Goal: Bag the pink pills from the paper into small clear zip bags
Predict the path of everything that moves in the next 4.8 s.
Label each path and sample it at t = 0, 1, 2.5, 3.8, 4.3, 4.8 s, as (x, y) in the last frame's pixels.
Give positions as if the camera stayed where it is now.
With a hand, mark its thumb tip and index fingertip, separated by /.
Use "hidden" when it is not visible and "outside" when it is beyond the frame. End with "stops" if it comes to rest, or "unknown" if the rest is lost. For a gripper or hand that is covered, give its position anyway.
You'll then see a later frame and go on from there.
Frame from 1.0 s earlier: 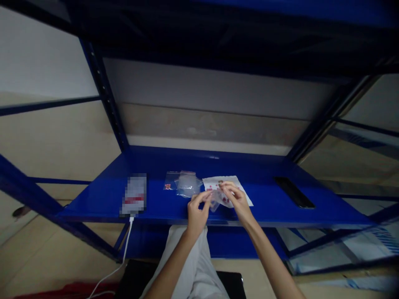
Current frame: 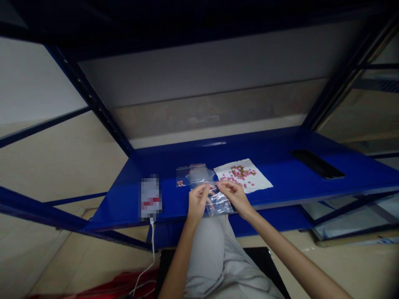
small clear zip bag: (218, 201) (218, 202) (218, 198) (200, 178) (199, 182) (204, 181)
small clear zip bag: (183, 177) (183, 177) (183, 177) (179, 176) (186, 190) (207, 211)
left hand: (210, 186)/(215, 188) (213, 188)/(216, 189) (209, 187)/(214, 194) (181, 180)/(179, 180) (180, 196)/(184, 194) (196, 217)/(197, 214)
right hand: (218, 187)/(216, 185) (219, 188)/(219, 191) (222, 184)/(222, 191) (200, 165)/(203, 157) (203, 171)/(199, 178) (220, 205)/(209, 187)

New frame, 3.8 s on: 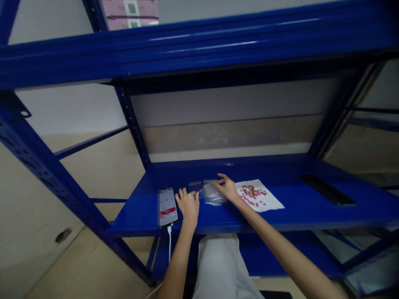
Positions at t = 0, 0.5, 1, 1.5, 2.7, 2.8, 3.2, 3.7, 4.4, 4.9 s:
small clear zip bag: (194, 189) (204, 200) (224, 219) (218, 222) (237, 219) (235, 218) (239, 221) (238, 220) (232, 221) (237, 220)
left hand: (196, 193)/(194, 193) (199, 204)/(202, 204) (215, 224)/(215, 222) (232, 220)/(229, 236) (229, 208)/(232, 226) (230, 209)/(233, 223) (233, 209)/(235, 227) (230, 209)/(235, 224) (228, 211)/(230, 223) (232, 215)/(234, 227)
right hand: (214, 181)/(216, 174) (221, 183)/(215, 190) (238, 211)/(227, 197) (235, 227)/(227, 204) (236, 214)/(241, 197) (236, 213)/(243, 198) (238, 214)/(242, 197) (238, 213)/(232, 214) (236, 211)/(234, 213) (235, 215)/(230, 199)

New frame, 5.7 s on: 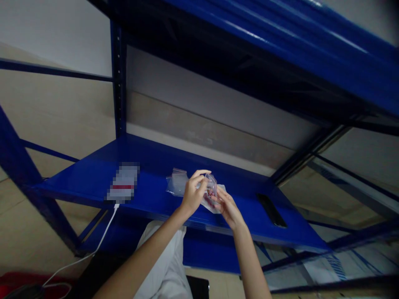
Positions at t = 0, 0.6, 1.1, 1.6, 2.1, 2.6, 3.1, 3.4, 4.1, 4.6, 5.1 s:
small clear zip bag: (210, 190) (224, 191) (222, 191) (221, 189) (222, 190) (221, 190) (221, 190) (221, 191) (223, 191) (226, 189) (232, 191)
left hand: (206, 179)/(212, 187) (219, 193)/(216, 194) (216, 193)/(216, 191) (214, 191)/(213, 193) (215, 193)/(214, 195) (214, 192)/(212, 194) (213, 192)/(211, 193) (215, 193)/(213, 195) (217, 193)/(215, 196) (217, 197)/(217, 197) (217, 196)/(217, 198)
right hand: (215, 190)/(212, 184) (231, 194)/(231, 190) (231, 196)/(231, 193) (229, 197)/(232, 191) (231, 196)/(236, 190) (232, 196)/(239, 192) (233, 196)/(240, 193) (232, 195)/(236, 192) (224, 196)/(226, 190) (227, 195)/(230, 190) (230, 196)/(233, 191)

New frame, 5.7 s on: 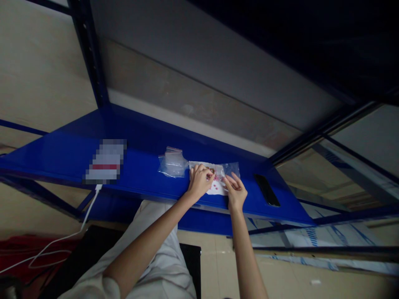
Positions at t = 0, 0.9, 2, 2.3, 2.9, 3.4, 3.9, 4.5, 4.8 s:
small clear zip bag: (230, 172) (234, 172) (220, 180) (220, 186) (219, 183) (218, 186) (220, 187) (220, 189) (219, 191)
left hand: (214, 175)/(212, 178) (214, 175)/(213, 177) (214, 174)/(216, 172) (217, 175)/(218, 171) (215, 172)/(214, 172) (214, 173)/(213, 175) (216, 174)/(216, 175) (218, 177)/(218, 179) (218, 175)/(218, 178)
right hand: (225, 178)/(231, 173) (228, 178)/(232, 174) (223, 178)/(223, 172) (227, 177)/(225, 172) (226, 178)/(222, 176) (226, 177)/(221, 179) (227, 176)/(222, 177) (225, 177)/(220, 178) (222, 178)/(218, 178)

